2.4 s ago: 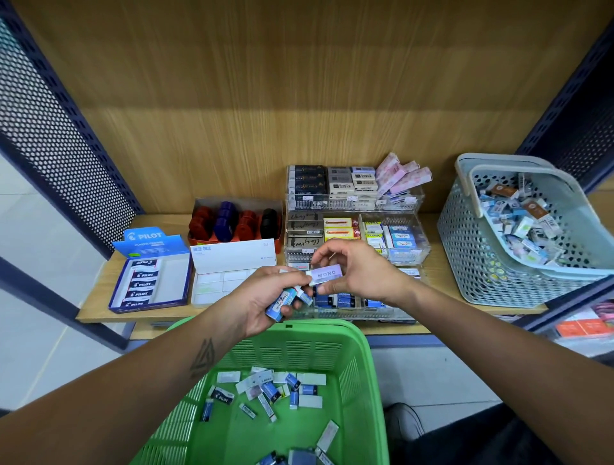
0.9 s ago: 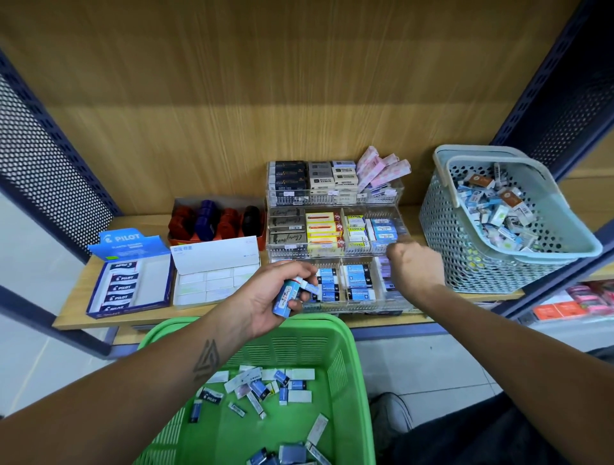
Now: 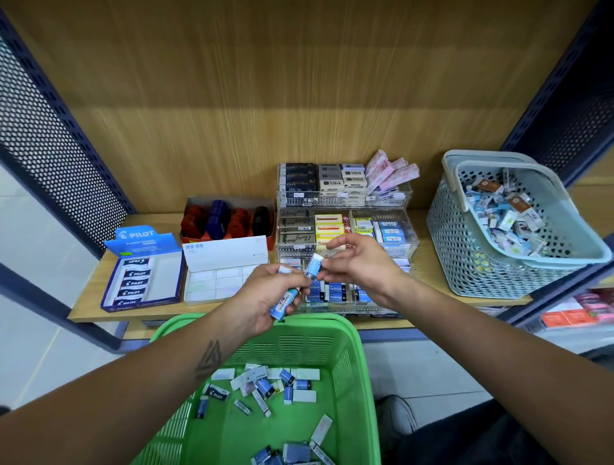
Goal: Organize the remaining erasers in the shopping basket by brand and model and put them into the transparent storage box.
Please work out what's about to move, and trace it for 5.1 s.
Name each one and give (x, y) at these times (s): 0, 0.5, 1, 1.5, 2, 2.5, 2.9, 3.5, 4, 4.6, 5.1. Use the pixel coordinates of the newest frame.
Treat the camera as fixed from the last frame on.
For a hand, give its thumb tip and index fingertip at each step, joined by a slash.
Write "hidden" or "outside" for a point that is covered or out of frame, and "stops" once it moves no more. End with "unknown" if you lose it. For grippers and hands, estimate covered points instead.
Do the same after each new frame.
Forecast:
small blue-and-black eraser: (315, 266) (339, 281) hidden hidden hidden hidden hidden hidden hidden hidden hidden
light blue sleeved eraser: (284, 303) (281, 304) (276, 304) (276, 307) (275, 308) (293, 282) (311, 272) (392, 228) (391, 225) stops
small blue-and-black eraser: (285, 270) (282, 272) (277, 272) (277, 275) (275, 277) (277, 269) (274, 260) (310, 263) (315, 260) (306, 260) (336, 279)
small blue-and-black eraser: hidden hidden hidden hidden hidden hidden (284, 283) (311, 278) (309, 279) (298, 278) (279, 266)
left hand: (309, 284)/(303, 279) (301, 288)/(300, 283) (296, 288)/(293, 284) (296, 291)/(294, 286) (297, 285)/(295, 288) (292, 288)/(294, 268) (294, 276)/(294, 264) (318, 258)/(328, 259) (316, 265)/(319, 261) (303, 270)/(309, 262) (284, 267)/(281, 253)
right hand: (321, 265)/(323, 252) (342, 281)/(338, 274) (341, 289)/(335, 291) (348, 289)/(337, 296) (345, 290)/(333, 293) (294, 310)/(292, 278) (324, 280)/(312, 269) (404, 228)/(400, 222) (398, 223)/(394, 224) (308, 275)/(301, 248) (344, 280)/(337, 275)

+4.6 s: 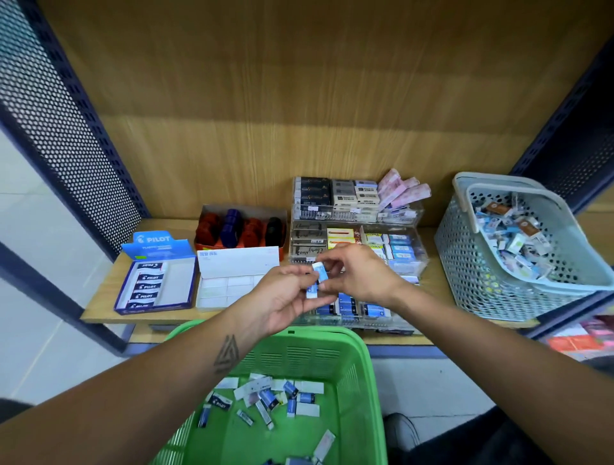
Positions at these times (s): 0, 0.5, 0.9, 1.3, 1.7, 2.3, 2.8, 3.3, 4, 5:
small blue-and-black eraser: (319, 272) (346, 292) hidden hidden hidden hidden hidden hidden hidden hidden
small blue-and-black eraser: (312, 290) (292, 277) (294, 283) (297, 283) (312, 283) (326, 292) hidden hidden hidden hidden
handful of assorted erasers: (296, 461) (296, 461) (296, 461) (296, 461) (296, 461) (296, 461) (296, 461) (296, 461) outside (285, 464)
left hand: (316, 282)/(322, 275) (298, 279)/(295, 264) (297, 287)/(293, 277) (293, 302)/(293, 284) (303, 291)/(297, 280) (296, 317)/(303, 287) (281, 321)/(289, 321) outside/(264, 438) outside/(272, 459) (275, 449)/(264, 438)
right hand: (321, 288)/(314, 260) (355, 294)/(347, 288) (345, 286)/(339, 287) (346, 293)/(333, 290) (327, 292)/(306, 276) (335, 295)/(333, 296) (315, 303)/(313, 305) outside/(302, 433) outside/(300, 451) (285, 455)/(308, 417)

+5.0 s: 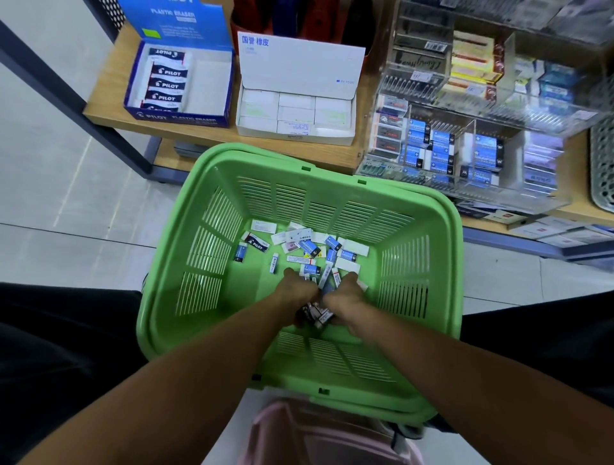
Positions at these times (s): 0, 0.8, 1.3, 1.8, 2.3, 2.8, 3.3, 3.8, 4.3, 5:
handful of assorted erasers: (318, 307) (306, 276) (317, 267) (327, 244) (335, 168) (388, 94) (346, 94) (344, 78) (62, 43) (127, 70)
navy-and-white Pilot eraser: hidden (320, 305) (344, 288) (375, 273) (432, 179) (494, 77) (440, 89) (431, 65) (222, 78) (187, 50)
periwinkle sleeved eraser: hidden hidden (334, 252) (341, 236) (363, 158) (423, 71) (373, 72) (374, 51) (70, 1) (134, 43)
left hand: (313, 296)/(302, 284) (324, 269)/(314, 271) (331, 280)/(325, 256) (344, 227)/(341, 227) (367, 139)/(376, 140) (425, 54)/(433, 55) (376, 53)/(376, 63) (367, 26)/(369, 40) outside (121, 24)/(130, 34)
right hand: (321, 302)/(346, 275) (311, 299)/(312, 260) (328, 291)/(315, 257) (357, 272)/(332, 225) (414, 158)/(412, 144) (486, 96)/(464, 63) (459, 51)/(449, 77) (429, 74)/(431, 62) (228, 85)/(235, 66) (223, 49)/(212, 50)

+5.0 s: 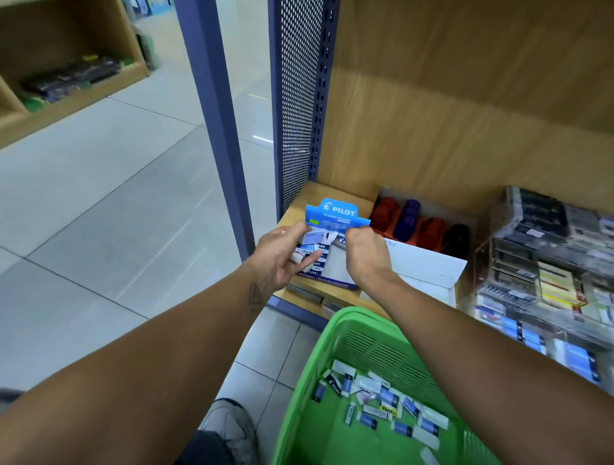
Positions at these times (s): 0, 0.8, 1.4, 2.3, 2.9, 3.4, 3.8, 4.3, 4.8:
handful of assorted erasers: (305, 251) (310, 255) (361, 259) (576, 359) (580, 344) (581, 369) (572, 371) (532, 350) (531, 348)
periwinkle sleeved eraser: (315, 238) (318, 244) (403, 239) outside outside outside hidden hidden hidden
navy-and-white Pilot eraser: hidden hidden hidden hidden hidden hidden (588, 362) (571, 342) (571, 343)
left hand: (314, 229)/(312, 231) (318, 235)/(314, 238) (383, 238)/(382, 238) outside/(592, 348) outside/(592, 332) outside/(595, 355) (609, 348)/(588, 353) (561, 360)/(548, 331) (561, 345)/(547, 330)
right hand: (366, 246)/(355, 243) (358, 244)/(347, 238) (419, 254)/(416, 235) outside outside outside (602, 374)/(579, 342) (578, 358)/(579, 336) (583, 344)/(571, 339)

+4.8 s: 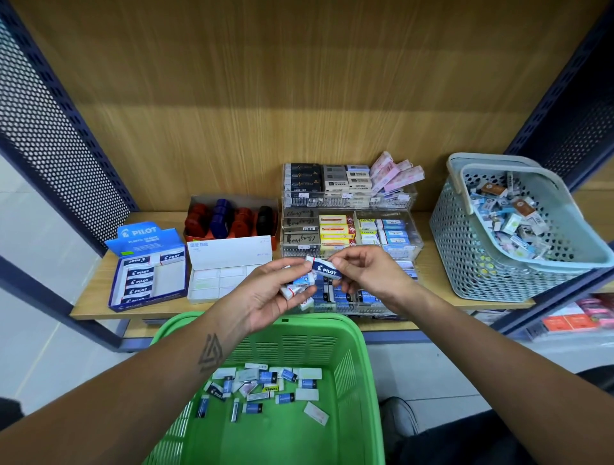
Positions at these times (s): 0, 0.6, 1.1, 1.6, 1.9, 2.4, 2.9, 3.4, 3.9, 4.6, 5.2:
handful of assorted erasers: (297, 285) (256, 275) (117, 290) (117, 283) (115, 290) (122, 287) (125, 288) (104, 289) (90, 294) (100, 298) (106, 286)
navy-and-white Pilot eraser: (325, 268) (291, 251) (167, 265) (167, 266) (168, 266) stops
navy-and-white Pilot eraser: hidden hidden hidden hidden hidden (132, 285) (137, 286) (133, 291) (166, 270) stops
navy-and-white Pilot eraser: hidden hidden hidden hidden hidden hidden hidden hidden hidden (113, 308) (126, 279)
left hand: (310, 273)/(309, 266) (257, 264)/(260, 255) (121, 273)/(116, 274) (118, 273)/(112, 266) (116, 277)/(110, 275) (110, 263)/(126, 266) (123, 270)/(133, 267) (112, 283)/(109, 275) (109, 288)/(96, 282) (115, 295)/(107, 285) (121, 288)/(112, 275)
right hand: (331, 265)/(328, 266) (293, 264)/(291, 253) (177, 264)/(174, 262) (177, 260)/(170, 258) (175, 262)/(166, 260) (143, 266)/(142, 252) (130, 275)/(135, 279) (132, 286)/(128, 273) (158, 266)/(167, 261) (162, 272)/(158, 273) (142, 281)/(142, 271)

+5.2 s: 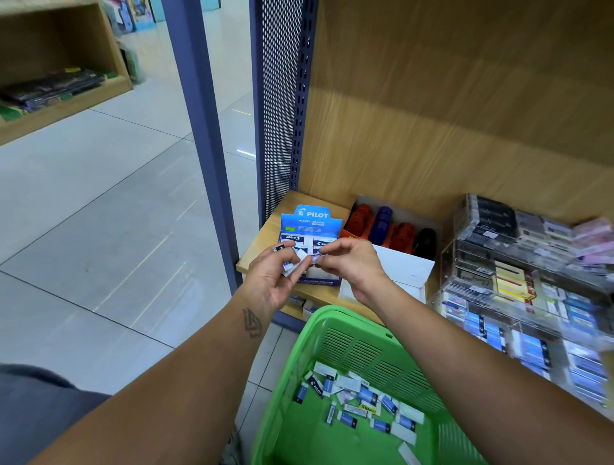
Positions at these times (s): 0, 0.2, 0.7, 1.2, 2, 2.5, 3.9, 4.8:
handful of assorted erasers: (291, 257) (282, 257) (277, 261) (287, 265) (314, 263) (355, 274) (367, 282) (509, 329)
white sleeved eraser: (295, 259) (294, 260) (294, 264) (293, 267) (341, 263) (417, 292) hidden hidden
purple sleeved eraser: hidden hidden hidden hidden hidden hidden (378, 287) (568, 332)
left hand: (303, 264)/(297, 249) (299, 262)/(292, 249) (293, 269)/(289, 255) (292, 267)/(295, 249) (323, 273)/(328, 258) (365, 284)/(373, 276) (363, 307)/(388, 279) (532, 324)/(546, 303)
right hand: (317, 264)/(321, 255) (332, 267)/(331, 260) (328, 270)/(329, 265) (312, 255)/(307, 260) (361, 267)/(362, 259) (416, 294)/(421, 290) (381, 300)/(379, 279) (573, 344)/(574, 329)

